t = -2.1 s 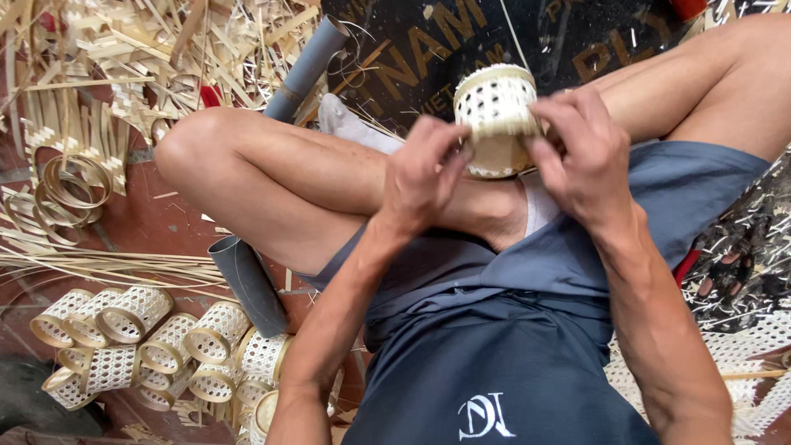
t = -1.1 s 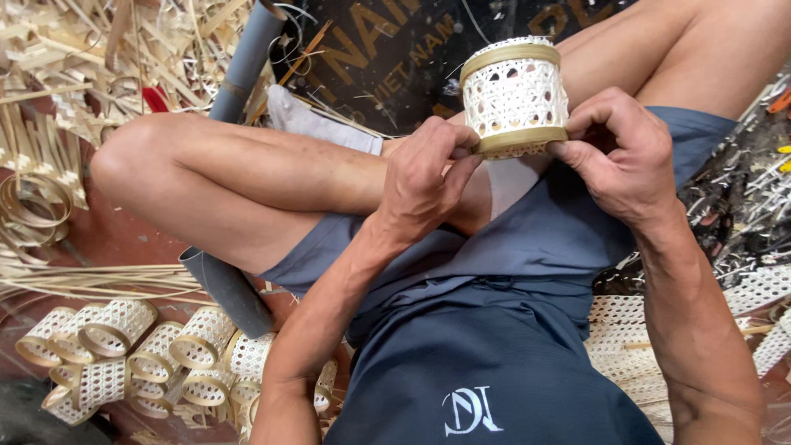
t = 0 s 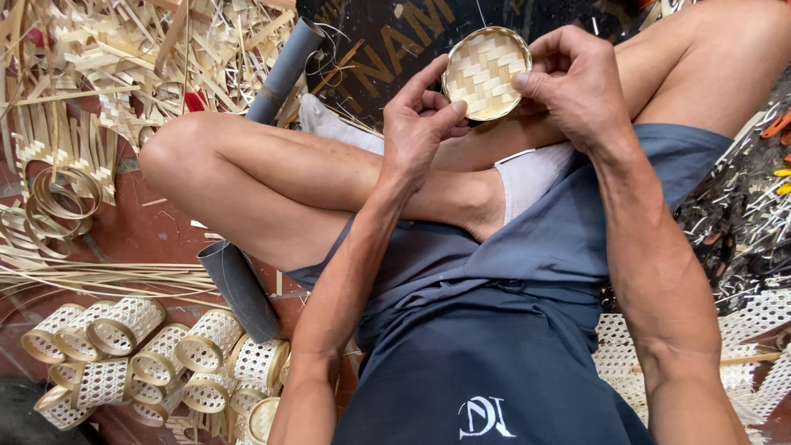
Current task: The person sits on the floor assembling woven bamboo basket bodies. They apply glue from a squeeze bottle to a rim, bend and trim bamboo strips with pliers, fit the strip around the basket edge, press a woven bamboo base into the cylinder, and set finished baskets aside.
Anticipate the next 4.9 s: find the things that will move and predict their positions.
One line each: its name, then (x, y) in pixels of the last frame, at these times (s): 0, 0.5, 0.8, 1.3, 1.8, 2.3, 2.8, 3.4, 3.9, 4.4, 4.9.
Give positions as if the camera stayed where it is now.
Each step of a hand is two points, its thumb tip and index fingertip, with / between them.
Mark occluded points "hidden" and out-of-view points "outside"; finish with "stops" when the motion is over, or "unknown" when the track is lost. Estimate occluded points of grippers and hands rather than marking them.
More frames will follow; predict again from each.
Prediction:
small woven bamboo basket: (487, 74) (460, 53) (462, 68) stops
long narrow gray pipe: (285, 70) (285, 70) (285, 70) (316, 20) (341, 4) (384, 94) (410, 174) (496, 217) (427, 202) (436, 188) (447, 169)
thin bamboo strip: hidden hidden hidden outside outside (568, 91) (548, 195) (449, 180) (492, 201) (459, 185) (421, 168)
left hand: (461, 105)/(446, 61) (437, 82)/(429, 66) (367, 59)/(352, 40) (316, 47)/(300, 11) (352, 5)/outside (347, 90)/(399, 64) (373, 166)/(434, 159) (457, 227)/(476, 217) (386, 192)/(444, 184) (431, 179)/(422, 139) (420, 188)/(449, 163)
right hand: (514, 77)/(526, 56) (502, 18)/(501, 4) outside outside outside (531, 83)/(535, 78) (712, 185)/(688, 193) (263, 96)/(299, 108) (609, 200)/(588, 207) (433, 167)/(460, 130) (464, 199)/(482, 84)

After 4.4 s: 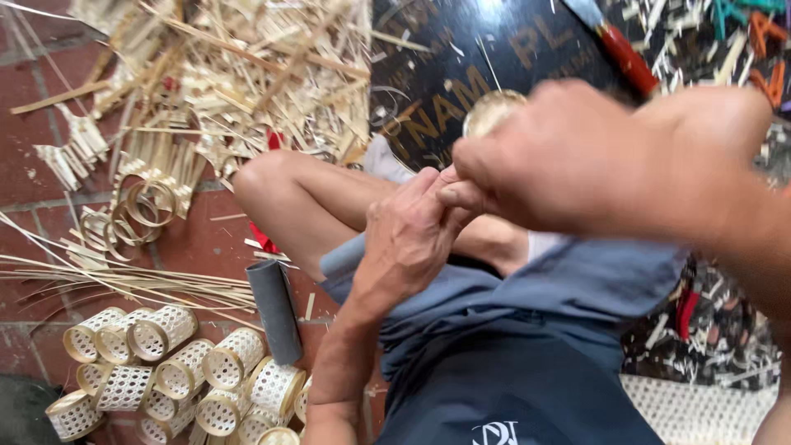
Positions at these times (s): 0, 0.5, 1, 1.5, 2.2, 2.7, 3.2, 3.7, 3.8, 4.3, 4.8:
long narrow gray pipe: (477, 213) (490, 194) (480, 124) (278, 106) (281, 203) stops
thin bamboo strip: (497, 214) (468, 194) (450, 85) (386, 41) (456, 144) (526, 259) (588, 259) (529, 237) (530, 238) (517, 238) (518, 233)
dark metal cutting pliers: (717, 308) (717, 308) (717, 308) (717, 308) hidden hidden hidden (649, 294) (647, 292) (608, 303) (613, 290)
left hand: (473, 209)/(468, 178) (465, 211)/(488, 199) (458, 143)/(476, 136) (370, 116)/(349, 74) (408, 207)/(432, 187) (494, 371)/(495, 348) (573, 264)/(587, 260) (588, 287)/(588, 277) (590, 288)/(588, 280) (571, 297)/(560, 292) (569, 290)/(567, 284)
right hand: (477, 197)/(500, 171) (504, 215)/(522, 134) (458, 116)/(475, 88) (395, 73)/(396, 36) (511, 173)/(494, 159) (551, 274)/(534, 267) (702, 334)/(724, 326) (622, 335)/(625, 302) (621, 327)/(627, 303) (599, 359)/(613, 353) (606, 333)/(612, 325)

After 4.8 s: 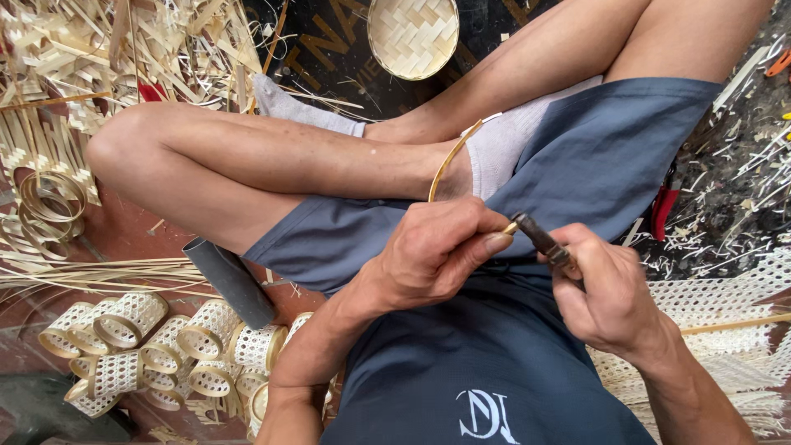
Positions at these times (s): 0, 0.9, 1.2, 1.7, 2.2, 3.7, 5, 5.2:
small woven bamboo basket: (413, 33) (413, 33) (413, 33) (413, 33) (413, 33) (413, 33) (409, 2) (409, 1)
thin bamboo strip: (438, 177) (429, 179) (424, 251) (350, 179) (358, 178) (375, 175) outside outside
dark metal cutting pliers: (549, 247) (542, 253) (547, 275) (513, 228) (499, 235) hidden hidden hidden
left hand: (505, 241)/(502, 234) (490, 249)/(485, 240) (364, 168)/(405, 171) (409, 223)/(425, 204) (454, 220)/(462, 210) (194, 193)/(220, 188) (412, 81)/(414, 55) (412, 76)/(416, 56)
right hand: (563, 268)/(567, 262) (558, 278)/(567, 271) (563, 259)/(576, 263) (544, 244)/(543, 220) (531, 251)/(528, 238) (693, 176)/(693, 161) (462, 78)/(449, 58) (463, 79)/(448, 61)

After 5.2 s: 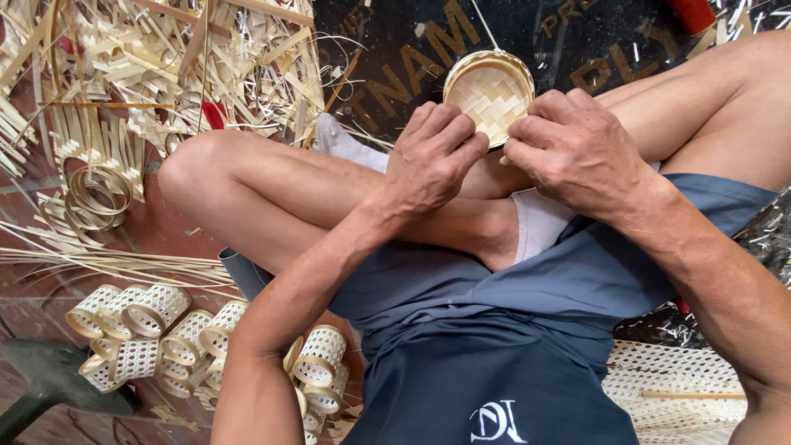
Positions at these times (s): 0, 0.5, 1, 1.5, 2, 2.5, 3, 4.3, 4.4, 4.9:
small woven bamboo basket: (489, 96) (487, 97) (488, 98) (488, 92) (489, 95) (489, 98) (488, 113) stops
left hand: (476, 153)/(482, 136) (476, 161)/(483, 139) (471, 166)/(481, 141) (467, 168)/(480, 144) (474, 151)/(484, 135) (473, 151)/(484, 145) (468, 156)/(480, 147) (484, 142)/(485, 120) (484, 143)/(485, 120) (488, 145)/(492, 140)
right hand: (524, 162)/(513, 144) (523, 160)/(514, 140) (525, 166)/(514, 148) (486, 134)/(489, 128) (518, 143)/(503, 137) (521, 149)/(507, 140) (523, 150)/(509, 138) (527, 138)/(527, 139) (525, 137)/(526, 136) (515, 145)/(523, 142)

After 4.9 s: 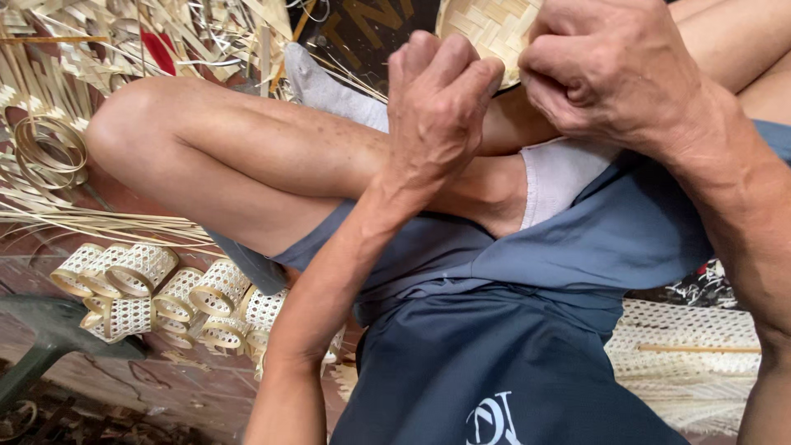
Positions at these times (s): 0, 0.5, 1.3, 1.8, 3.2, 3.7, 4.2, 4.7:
small woven bamboo basket: (492, 32) (487, 32) (491, 9) (486, 8) (475, 13) (478, 18) (485, 7) (524, 25)
red-handled knife: outside outside outside outside outside outside outside (751, 104)
left hand: (495, 77)/(500, 70) (486, 88)/(492, 76) (473, 88)/(482, 68) (471, 91)/(485, 72) (393, 23)/outside (423, 27)/(427, 14) (458, 74)/outside (507, 111)/outside
right hand: (530, 76)/(541, 72) (532, 79)/(543, 78) (548, 34)/(572, 6) outside outside outside outside outside

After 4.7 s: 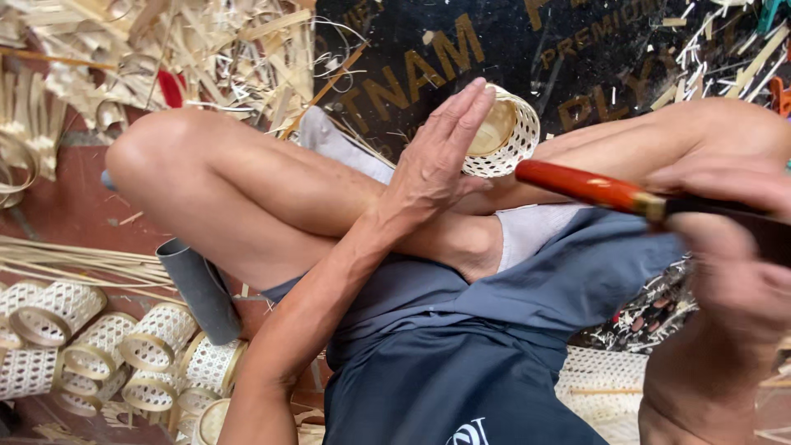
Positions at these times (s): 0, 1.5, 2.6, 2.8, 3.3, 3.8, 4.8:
small woven bamboo basket: (501, 132) (503, 149) (506, 150) (501, 137) (499, 146) (515, 147) (524, 157)
red-handled knife: (653, 206) (591, 200) (564, 212) (550, 202) (640, 223) (647, 256) (624, 225)
left hand: (482, 188)/(491, 92) (477, 188)/(492, 106) (490, 185)/(501, 106) (482, 179)/(492, 99) (477, 170)/(458, 101) (481, 153)/(492, 106) (489, 149)/(503, 116)
right hand: (675, 197)/(684, 192) (530, 167)/(534, 163) (518, 162)/(519, 158) (507, 156)/(508, 157) (594, 170)/(579, 178) (600, 199)/(596, 198) (568, 161)/(572, 167)

